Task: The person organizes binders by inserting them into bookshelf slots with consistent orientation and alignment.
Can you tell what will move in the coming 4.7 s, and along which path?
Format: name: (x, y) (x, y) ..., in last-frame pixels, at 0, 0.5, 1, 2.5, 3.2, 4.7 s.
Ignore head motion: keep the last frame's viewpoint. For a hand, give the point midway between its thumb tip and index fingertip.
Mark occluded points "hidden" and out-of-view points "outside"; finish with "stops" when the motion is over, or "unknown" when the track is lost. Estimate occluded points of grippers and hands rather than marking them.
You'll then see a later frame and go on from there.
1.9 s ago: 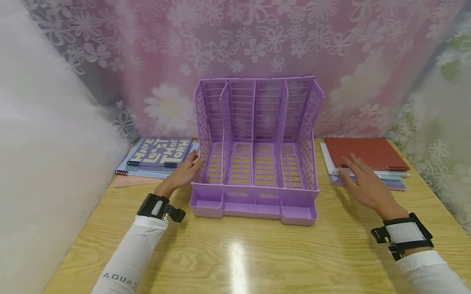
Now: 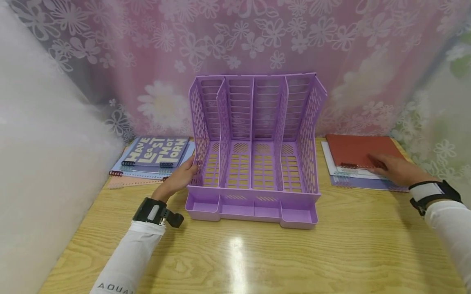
dark red notebook: (365, 150) hidden hidden (391, 127) (408, 118) (293, 129)

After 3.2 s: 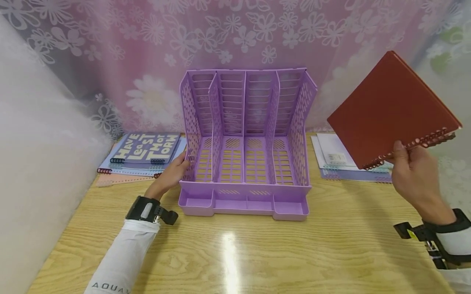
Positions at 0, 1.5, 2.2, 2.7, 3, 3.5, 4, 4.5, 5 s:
dark red notebook: (392, 112) (285, 123) (279, 127) (278, 131) stops
translucent lilac and white notebook: (340, 153) (340, 153) (340, 153) (340, 153) (340, 153) (340, 153) (350, 143) (355, 143) (351, 141)
right hand: (394, 141) (289, 137) (279, 143) (323, 139) (350, 151) (354, 160) (352, 160) (355, 162) (360, 159)

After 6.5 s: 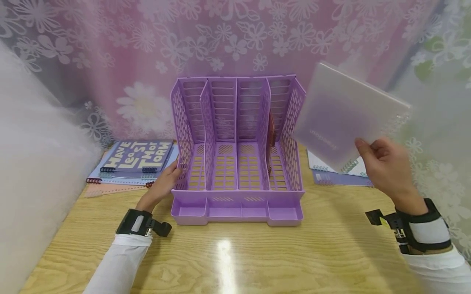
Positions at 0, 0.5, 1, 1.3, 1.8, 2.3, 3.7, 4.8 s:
translucent lilac and white notebook: (347, 116) (302, 111) (280, 121) (276, 133) (276, 141) stops
pale lettered notebook with white back and teal rings: (346, 167) (346, 167) (346, 167) (346, 167) (346, 167) (346, 167) (336, 154) (336, 151)
right hand: (361, 150) (317, 142) (283, 145) (277, 148) (278, 160) (285, 152) (342, 167) (346, 168)

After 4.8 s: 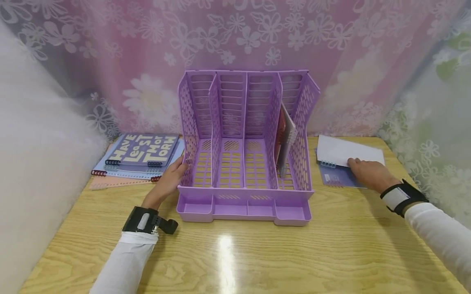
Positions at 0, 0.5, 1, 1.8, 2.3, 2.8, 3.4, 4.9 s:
pale lettered notebook with white back and teal rings: (350, 152) (346, 139) (358, 137) (343, 157) (293, 124) (265, 106) (248, 127) (263, 138)
right hand: (356, 169) (368, 157) (382, 154) (373, 171) (314, 145) (279, 130) (251, 138) (339, 161)

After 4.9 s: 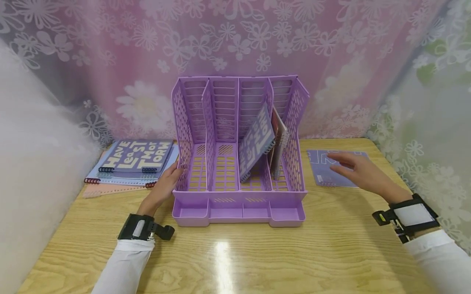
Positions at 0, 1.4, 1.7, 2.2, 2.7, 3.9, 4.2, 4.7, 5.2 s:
purple notebook with outlined HAVE lettering: (339, 168) (344, 160) (348, 157) (348, 140) (353, 157) (292, 112) (272, 101) (241, 107) (240, 132)
right hand: (330, 162) (351, 176) (359, 167) (369, 154) (375, 164) (300, 126) (277, 118) (247, 123) (241, 141)

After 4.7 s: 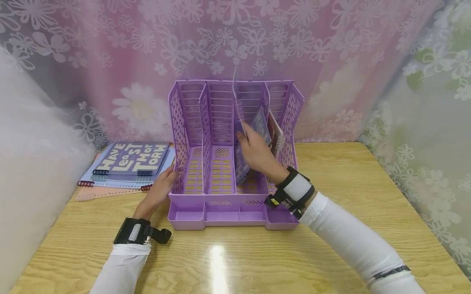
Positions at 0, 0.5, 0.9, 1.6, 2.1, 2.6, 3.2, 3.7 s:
purple notebook with outlined HAVE lettering: (238, 110) (236, 135) (239, 139) (251, 142) stops
left hand: (182, 165) (183, 165) (184, 165) (183, 165) (183, 165) (181, 164) (121, 174) (120, 172)
right hand: (243, 126) (237, 145) (240, 156) (263, 163) (307, 142) (293, 152) stops

